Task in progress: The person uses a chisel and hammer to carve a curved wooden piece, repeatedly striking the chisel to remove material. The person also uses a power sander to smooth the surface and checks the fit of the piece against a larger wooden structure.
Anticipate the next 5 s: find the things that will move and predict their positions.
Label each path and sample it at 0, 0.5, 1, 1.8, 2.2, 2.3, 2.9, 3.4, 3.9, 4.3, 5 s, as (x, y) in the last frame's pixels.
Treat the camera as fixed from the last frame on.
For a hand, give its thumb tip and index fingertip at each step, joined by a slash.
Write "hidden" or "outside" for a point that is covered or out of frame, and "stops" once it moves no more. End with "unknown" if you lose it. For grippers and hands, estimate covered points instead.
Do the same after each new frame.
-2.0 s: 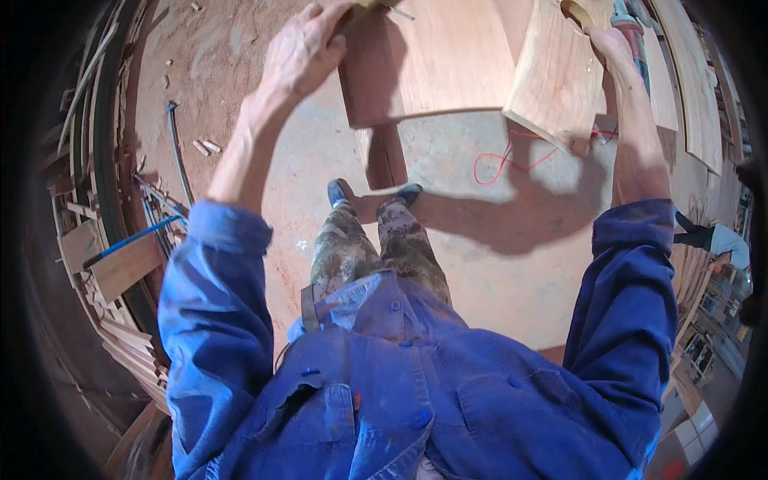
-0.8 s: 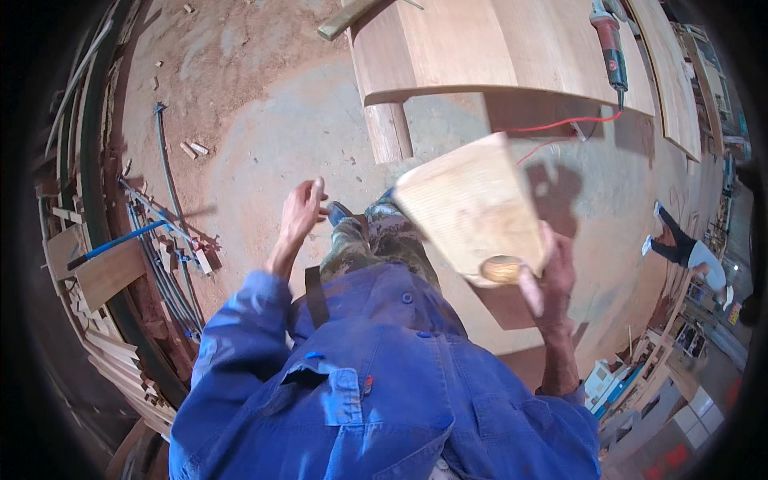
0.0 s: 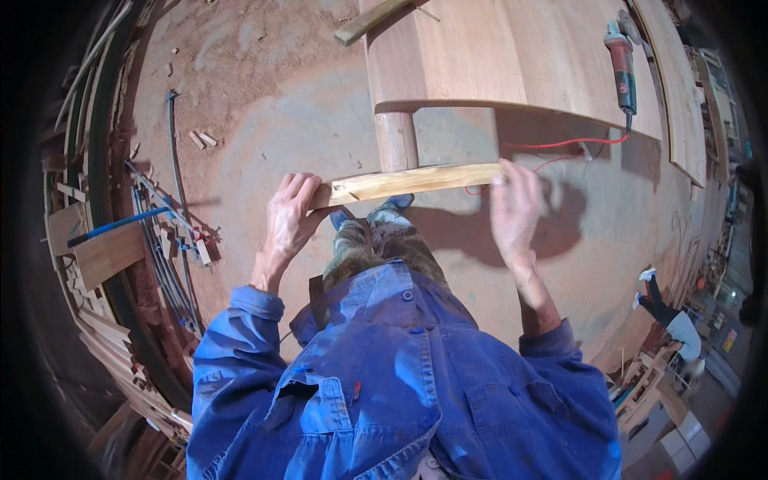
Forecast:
curved wooden board with a round hole: (410, 182) (419, 183) (411, 130) (412, 149) (412, 158) (409, 159) (405, 164) (407, 172) (411, 169) (410, 154) (410, 144)
left hand: (333, 210)/(323, 185) (331, 208)/(323, 179) (329, 155)/(292, 119) (285, 153)/(305, 142) (282, 156)/(306, 147) (272, 158)/(296, 149) (286, 133)/(308, 131) (297, 134)/(317, 140) (297, 138)/(317, 145) (290, 141)/(306, 148) (290, 141)/(310, 146)
right hand: (495, 180)/(500, 164) (518, 166)/(498, 158) (521, 125)/(491, 119) (521, 125)/(501, 123) (522, 138)/(508, 134) (526, 134)/(508, 134) (532, 142)/(516, 139) (535, 131)/(520, 131) (534, 136)/(519, 136) (524, 137)/(507, 135) (514, 118)/(497, 120)

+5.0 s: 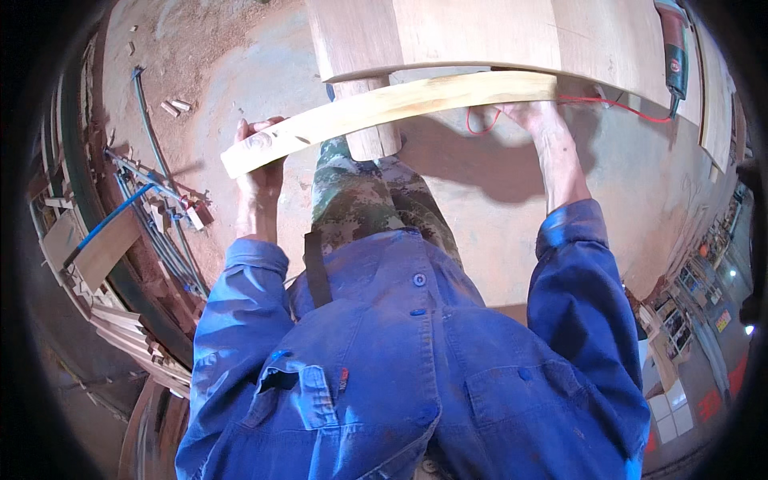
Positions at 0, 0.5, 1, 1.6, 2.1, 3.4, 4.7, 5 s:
curved wooden board with a round hole: (390, 103) (390, 120) (399, 128) (401, 147) (406, 152) (397, 159) (443, 216) (365, 196)
left hand: (240, 124)/(264, 124) (244, 121)/(259, 131) (261, 123)/(272, 136) (259, 138)/(273, 151) (250, 151)/(266, 164) (249, 166)/(270, 176) (332, 285)/(322, 262) (299, 241)/(301, 219)
right hand: (528, 66)/(505, 66) (544, 84)/(517, 77) (550, 94)/(527, 82) (535, 125)/(520, 107) (525, 113)/(506, 110) (524, 123)/(504, 120) (500, 217)/(459, 160) (530, 190)/(480, 135)

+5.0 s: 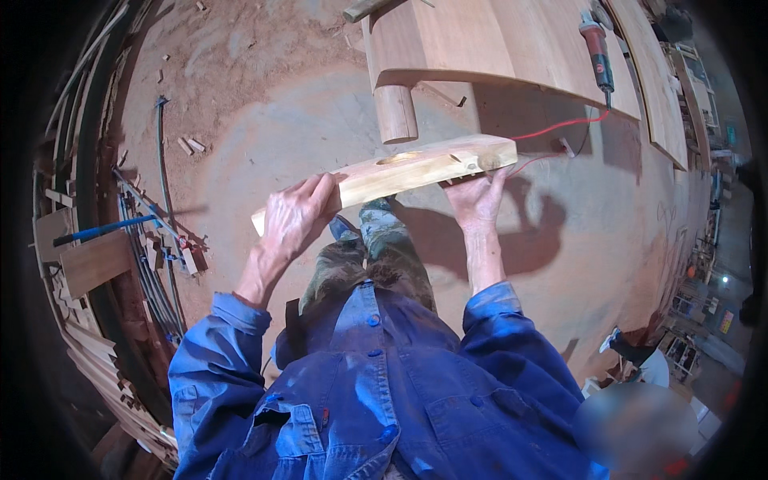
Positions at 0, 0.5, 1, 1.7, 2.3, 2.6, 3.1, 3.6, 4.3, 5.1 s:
curved wooden board with a round hole: (394, 173) (381, 165) (383, 155) (380, 115) (368, 135) (368, 127) (406, 135) (406, 130) (422, 120) (398, 133)
left hand: (335, 205)/(344, 176) (338, 179)/(345, 154) (334, 158)/(344, 126) (289, 128)/(254, 109) (242, 129)/(265, 117) (243, 122)/(265, 114) (347, 31)/(346, 38) (530, 64)/(490, 19) (318, 123)/(351, 129) (285, 108)/(305, 115)
right hand: (515, 167)/(473, 143) (494, 163)/(458, 148) (496, 154)/(456, 148) (501, 125)/(455, 125) (479, 120)/(461, 114) (497, 110)/(471, 112) (453, 116)/(430, 117) (434, 122)/(412, 121) (491, 45)/(498, 25) (537, 104)/(545, 108)

